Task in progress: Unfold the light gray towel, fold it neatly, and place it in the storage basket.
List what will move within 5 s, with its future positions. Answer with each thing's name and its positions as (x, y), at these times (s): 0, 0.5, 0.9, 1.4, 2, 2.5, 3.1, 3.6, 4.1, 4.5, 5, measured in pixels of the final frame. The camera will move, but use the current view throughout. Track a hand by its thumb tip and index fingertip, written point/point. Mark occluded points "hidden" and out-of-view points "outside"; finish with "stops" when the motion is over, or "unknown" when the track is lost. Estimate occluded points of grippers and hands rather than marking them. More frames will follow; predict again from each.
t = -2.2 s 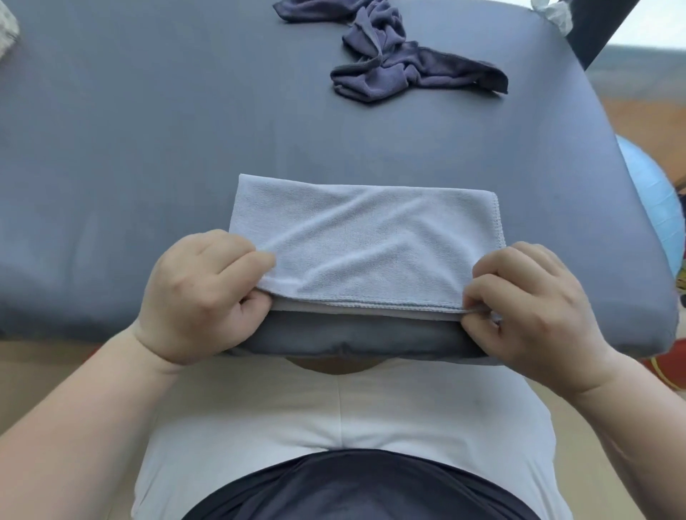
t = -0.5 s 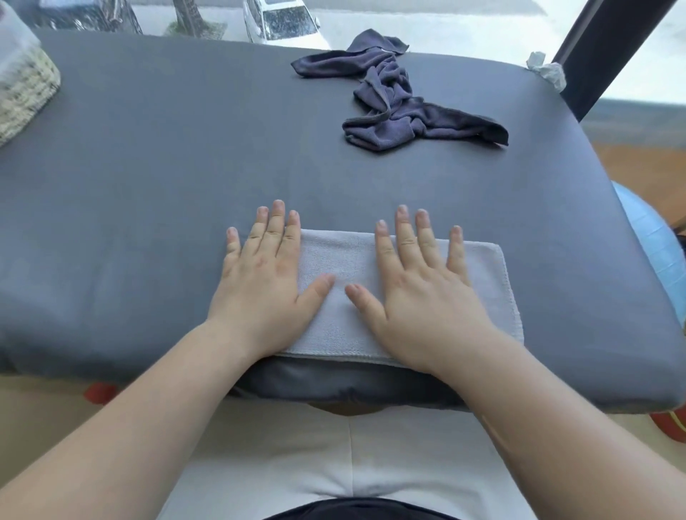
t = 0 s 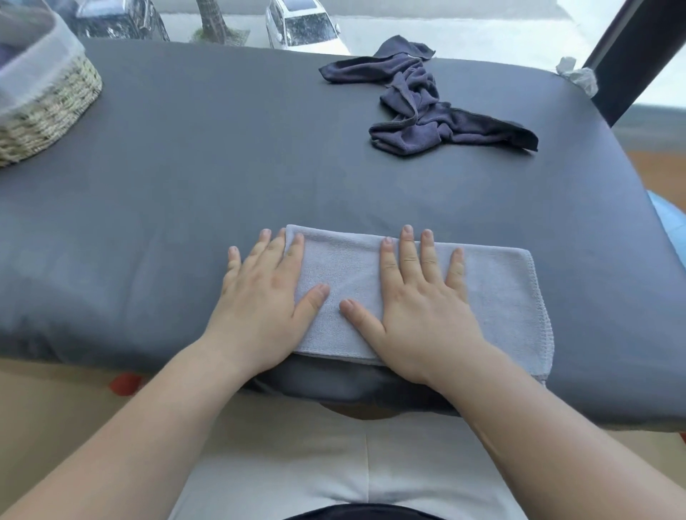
light gray towel: (413, 302) (416, 297) (496, 298) (484, 305) (479, 307) (470, 303) (431, 312) (434, 306) (436, 256) (430, 269) (421, 267)
left hand: (324, 283)/(297, 229) (314, 271)/(320, 185) (493, 261)/(515, 225) (522, 312)/(494, 249) (553, 394)/(481, 247) (473, 301)/(415, 223) (452, 306)/(411, 234) (415, 301)/(391, 260) (408, 270)/(406, 227) (424, 327)/(399, 254) (435, 302)/(413, 224)
right hand: (346, 294)/(391, 232) (351, 293)/(392, 234) (571, 254)/(540, 231) (523, 283)/(531, 281) (504, 324)/(500, 252) (477, 320)/(495, 262) (453, 301)/(449, 242) (449, 307)/(447, 266) (466, 278)/(465, 226) (455, 338)/(462, 277) (432, 281)/(440, 221)

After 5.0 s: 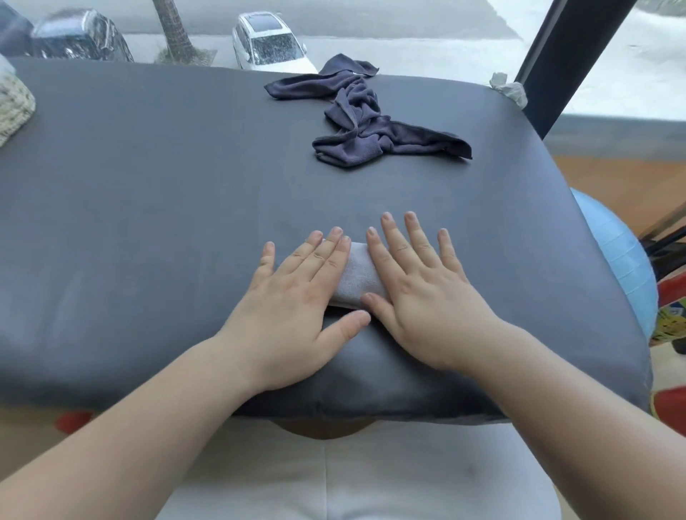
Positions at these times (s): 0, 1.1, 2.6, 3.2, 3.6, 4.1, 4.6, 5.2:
light gray towel: (356, 274) (369, 288) outside outside outside outside outside outside
left hand: (362, 308)/(345, 233) (367, 266)/(356, 227) unknown
right hand: (367, 288)/(375, 228) (377, 271)/(385, 235) unknown

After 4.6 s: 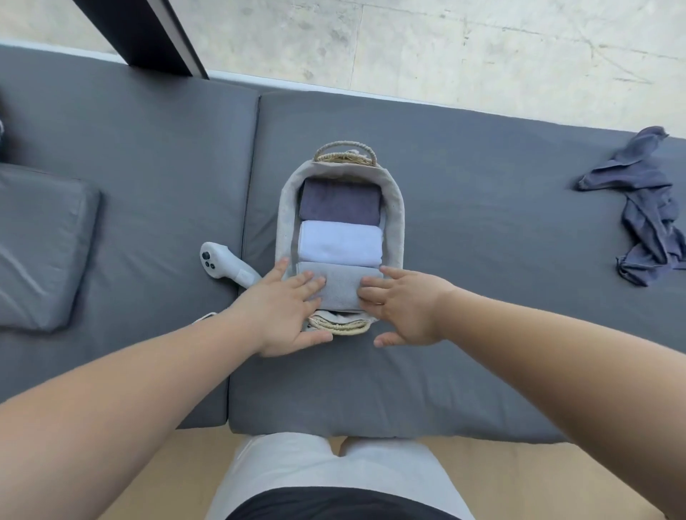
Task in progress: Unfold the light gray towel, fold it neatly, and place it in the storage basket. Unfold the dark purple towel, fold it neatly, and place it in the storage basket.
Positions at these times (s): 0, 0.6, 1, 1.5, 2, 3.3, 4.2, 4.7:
dark purple towel: (646, 209) (646, 209) (646, 209) (646, 209) (646, 209) (646, 215) outside outside
left hand: (332, 335)/(324, 294) (329, 321)/(320, 289) (330, 322)/(307, 292) (457, 341)/(429, 316) outside/(654, 350) outside/(663, 273) outside outside
right hand: (371, 337)/(359, 296) (364, 334)/(359, 293) (366, 335)/(376, 297) (527, 368)/(519, 331) outside outside outside outside

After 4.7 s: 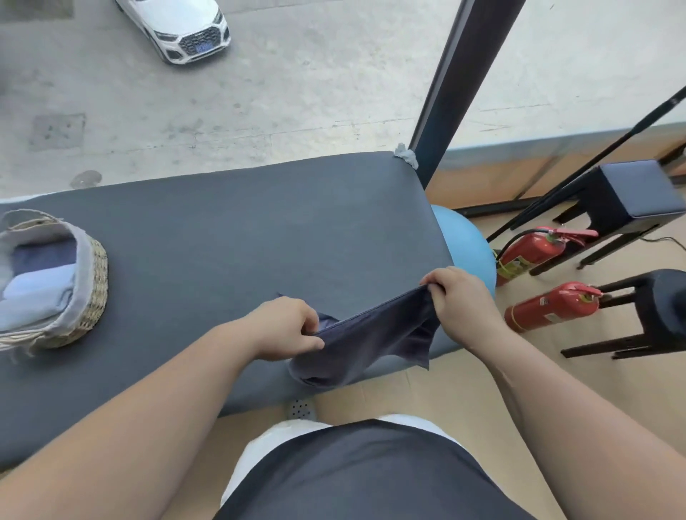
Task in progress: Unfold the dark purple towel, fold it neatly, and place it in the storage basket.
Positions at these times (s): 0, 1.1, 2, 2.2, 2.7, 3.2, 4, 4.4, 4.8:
dark purple towel: (364, 341) (378, 373) (343, 297) (342, 284) (354, 279) (348, 274) stops
left hand: (318, 342)/(298, 339) (317, 344)/(313, 353) (309, 235)/(306, 236) (316, 222)/(309, 217) (265, 278)/(253, 279) (271, 272)/(267, 285) (260, 276)/(260, 285) (212, 256)/(218, 260) (230, 235)/(219, 252)
right hand: (434, 282)/(422, 287) (468, 297)/(461, 304) (403, 212)/(401, 215) (393, 201)/(399, 190) (316, 259)/(319, 240) (312, 264)/(319, 242) stops

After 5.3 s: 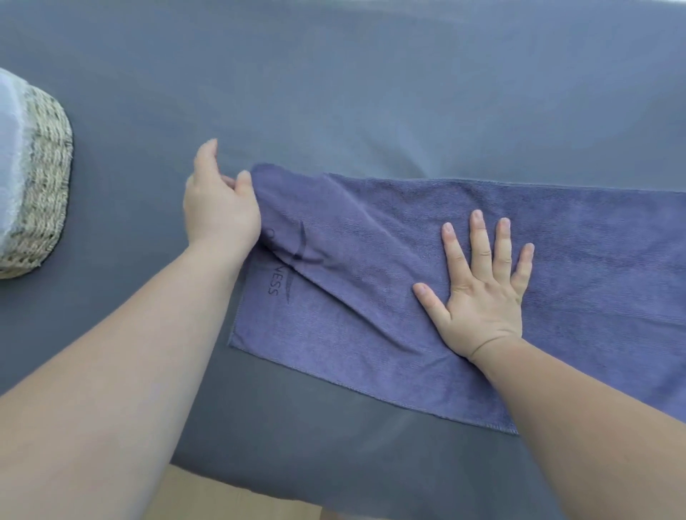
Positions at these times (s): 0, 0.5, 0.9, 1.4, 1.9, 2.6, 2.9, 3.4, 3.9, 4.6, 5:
dark purple towel: (488, 302) (486, 301) (469, 311) (436, 306) (412, 317) (519, 347) (618, 345) (634, 335) (673, 333) (624, 323) (591, 322)
left hand: (236, 172)/(218, 149) (258, 304)/(230, 327) (238, 348)/(221, 365) (228, 365)/(214, 376) (221, 381)/(210, 387) (488, 451)/(496, 461) (645, 482)/(659, 486) outside outside (628, 362)/(603, 319) (614, 398)/(566, 296)
right hand: (419, 280)/(450, 227) (418, 278)/(450, 224) (407, 268)/(437, 223) (215, 257)/(240, 230) (211, 225)/(237, 198) (497, 230)/(484, 202) outside/(682, 208) outside outside (657, 332)/outside (636, 412)/(685, 358)

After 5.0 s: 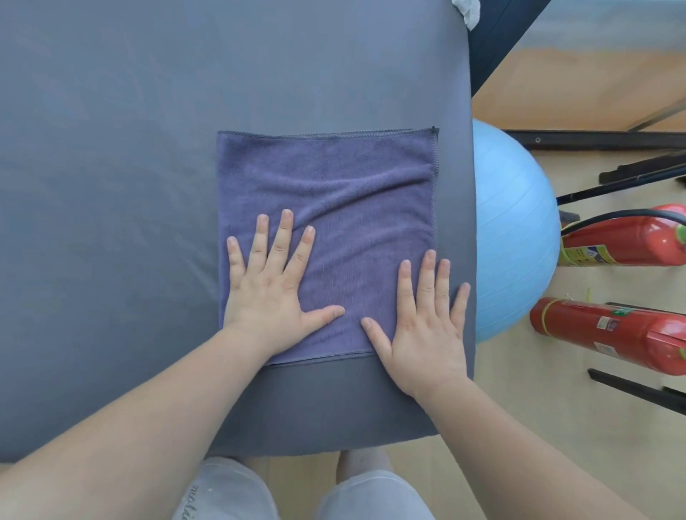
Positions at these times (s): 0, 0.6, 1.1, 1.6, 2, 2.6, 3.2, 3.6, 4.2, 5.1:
dark purple towel: (328, 247) (322, 253) (322, 247) (325, 253) (324, 251) (310, 225) (314, 265) (317, 266) (316, 275) (320, 270)
left hand: (343, 306)/(305, 227) (318, 258)/(265, 189) (288, 187)/(244, 141) (268, 146)/(260, 145) (261, 150)/(253, 146) (214, 144)/(225, 140) (206, 311)/(224, 308) (215, 316)/(227, 314) (229, 336)/(234, 325) (277, 266)/(250, 213)
right hand: (368, 315)/(409, 265) (322, 246)/(363, 191) (344, 179)/(361, 141) (379, 125)/(385, 128) (372, 135)/(379, 122) (409, 150)/(397, 145) (420, 300)/(407, 299) (411, 309)/(403, 310) (397, 329)/(400, 319) (350, 255)/(392, 203)

